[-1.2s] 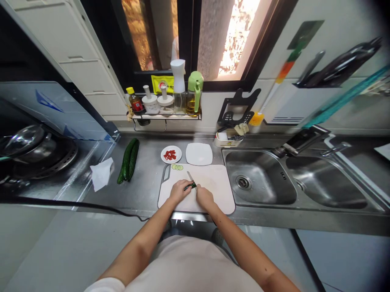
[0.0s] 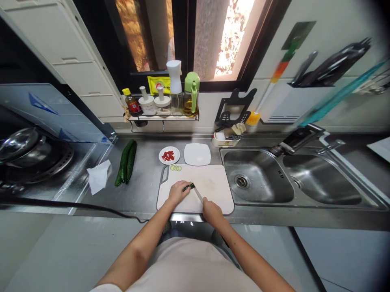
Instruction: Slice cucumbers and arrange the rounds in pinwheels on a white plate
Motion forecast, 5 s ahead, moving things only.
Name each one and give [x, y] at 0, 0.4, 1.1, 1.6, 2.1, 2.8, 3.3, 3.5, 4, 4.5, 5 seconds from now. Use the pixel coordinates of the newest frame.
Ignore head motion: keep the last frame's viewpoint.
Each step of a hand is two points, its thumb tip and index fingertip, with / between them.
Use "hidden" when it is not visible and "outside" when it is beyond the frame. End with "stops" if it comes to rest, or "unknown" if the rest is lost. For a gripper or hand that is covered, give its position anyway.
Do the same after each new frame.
kitchen knife with black handle: [200, 196] [199, 194] [198, 187] [203, 188] [205, 189] [205, 190] [208, 192] stops
thin cucumber slice: hidden hidden hidden hidden [197, 184] [197, 186] [188, 177] [186, 175] [182, 169] stops
left hand: [189, 188]/[192, 184] [189, 188]/[192, 183] [189, 188]/[192, 182] [189, 189]/[190, 184] [179, 176]/[180, 173] [197, 189]/[198, 183] [187, 177]/[186, 177] unknown
right hand: [207, 207]/[204, 203] [206, 203]/[203, 200] [202, 193]/[202, 191] [209, 196]/[207, 195] [213, 191]/[207, 184] [212, 192]/[206, 184] [217, 195]/[211, 187] [217, 196]/[213, 190] stops

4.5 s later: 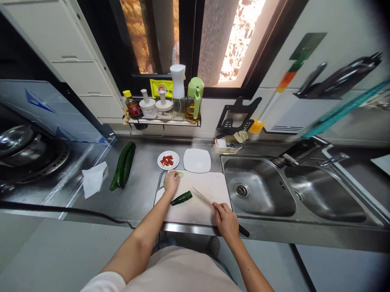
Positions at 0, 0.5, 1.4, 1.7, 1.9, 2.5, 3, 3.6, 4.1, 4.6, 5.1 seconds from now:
kitchen knife with black handle: [208, 202] [207, 201] [206, 193] [201, 195] [197, 197] [195, 197] [196, 200] stops
left hand: [178, 176]/[179, 174] [179, 183]/[183, 179] [189, 199]/[190, 194] [188, 197]/[190, 193] stops
right hand: [217, 208]/[213, 203] [216, 207]/[212, 202] [207, 200]/[206, 199] [204, 203]/[203, 199] [201, 204]/[200, 202] [201, 205]/[199, 202] [203, 210]/[200, 205] stops

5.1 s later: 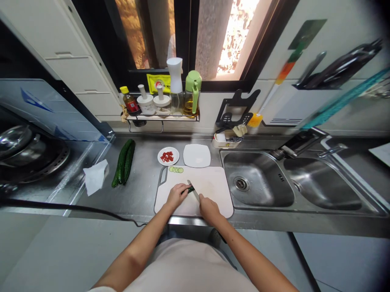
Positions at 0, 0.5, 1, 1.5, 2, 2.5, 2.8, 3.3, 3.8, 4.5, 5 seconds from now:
kitchen knife with black handle: [196, 195] [195, 193] [194, 191] [196, 195] [193, 191] [194, 191] [198, 198] [193, 189] [193, 186] [199, 199] [202, 200]
right hand: [204, 203]/[200, 200] [203, 201]/[198, 197] [201, 200]/[197, 196] [204, 204]/[200, 200] [201, 199]/[197, 195] [201, 200]/[197, 196] [204, 207]/[201, 202] [200, 198]/[196, 194] [199, 196]/[196, 191] [205, 207]/[202, 203] [207, 207]/[205, 204]

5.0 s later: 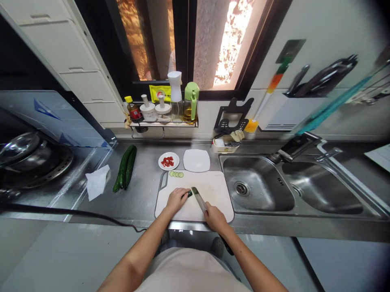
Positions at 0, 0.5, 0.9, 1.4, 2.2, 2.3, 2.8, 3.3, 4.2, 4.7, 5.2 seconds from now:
kitchen knife with black handle: [202, 204] [200, 195] [200, 194] [202, 194] [208, 197] [209, 196] [211, 196] [211, 196] [214, 191] [208, 189] [199, 193]
thin cucumber slice: hidden hidden hidden [194, 189] [192, 187] [189, 185] [183, 176] stops
left hand: [187, 193]/[191, 190] [186, 192]/[189, 188] [184, 191]/[187, 188] [184, 187]/[186, 182] [192, 187]/[191, 187] [189, 184]/[187, 185] [182, 176]/[182, 175] [182, 175]/[182, 174] [182, 177]/[184, 175] [185, 190]/[187, 188] [187, 192]/[190, 189]
right hand: [207, 211]/[205, 208] [205, 203]/[203, 200] [209, 201]/[205, 197] [210, 198]/[205, 190] [218, 201]/[211, 193] [220, 202]/[214, 194] [221, 205]/[216, 196] [220, 205]/[215, 197] [218, 199]/[217, 195] [210, 197]/[209, 199] [202, 199]/[202, 199]

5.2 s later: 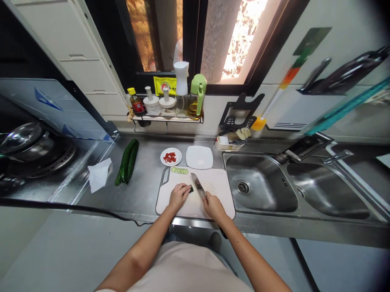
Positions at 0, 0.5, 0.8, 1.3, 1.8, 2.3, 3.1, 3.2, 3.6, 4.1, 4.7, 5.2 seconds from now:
right hand: [204, 197]/[204, 197] [201, 199]/[201, 199] [201, 199]/[200, 198] [202, 203]/[201, 201] [204, 205]/[202, 203] [201, 199]/[199, 197] [201, 201]/[199, 199] [200, 199]/[198, 198] [203, 204]/[200, 202] [201, 201]/[198, 199] [201, 200]/[197, 197] [202, 203]/[199, 201]

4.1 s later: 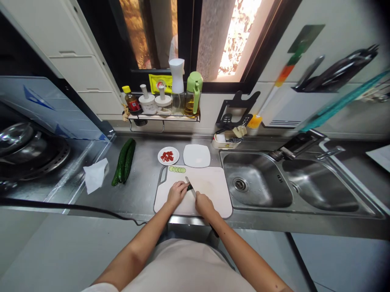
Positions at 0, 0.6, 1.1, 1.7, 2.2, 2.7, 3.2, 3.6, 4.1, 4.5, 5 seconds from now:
kitchen knife with black handle: [193, 191] [192, 190] [194, 193] [192, 188] [194, 195] [195, 194] [191, 186] [194, 193] [198, 200] [203, 191] [203, 191]
right hand: [199, 199]/[196, 197] [198, 198]/[195, 195] [200, 201]/[197, 199] [198, 197]/[195, 194] [201, 202]/[198, 201] [200, 202]/[197, 200] [197, 195]/[194, 193] [199, 200]/[197, 198] [204, 209]/[202, 207] [208, 201]/[206, 200] [213, 198]/[208, 188]

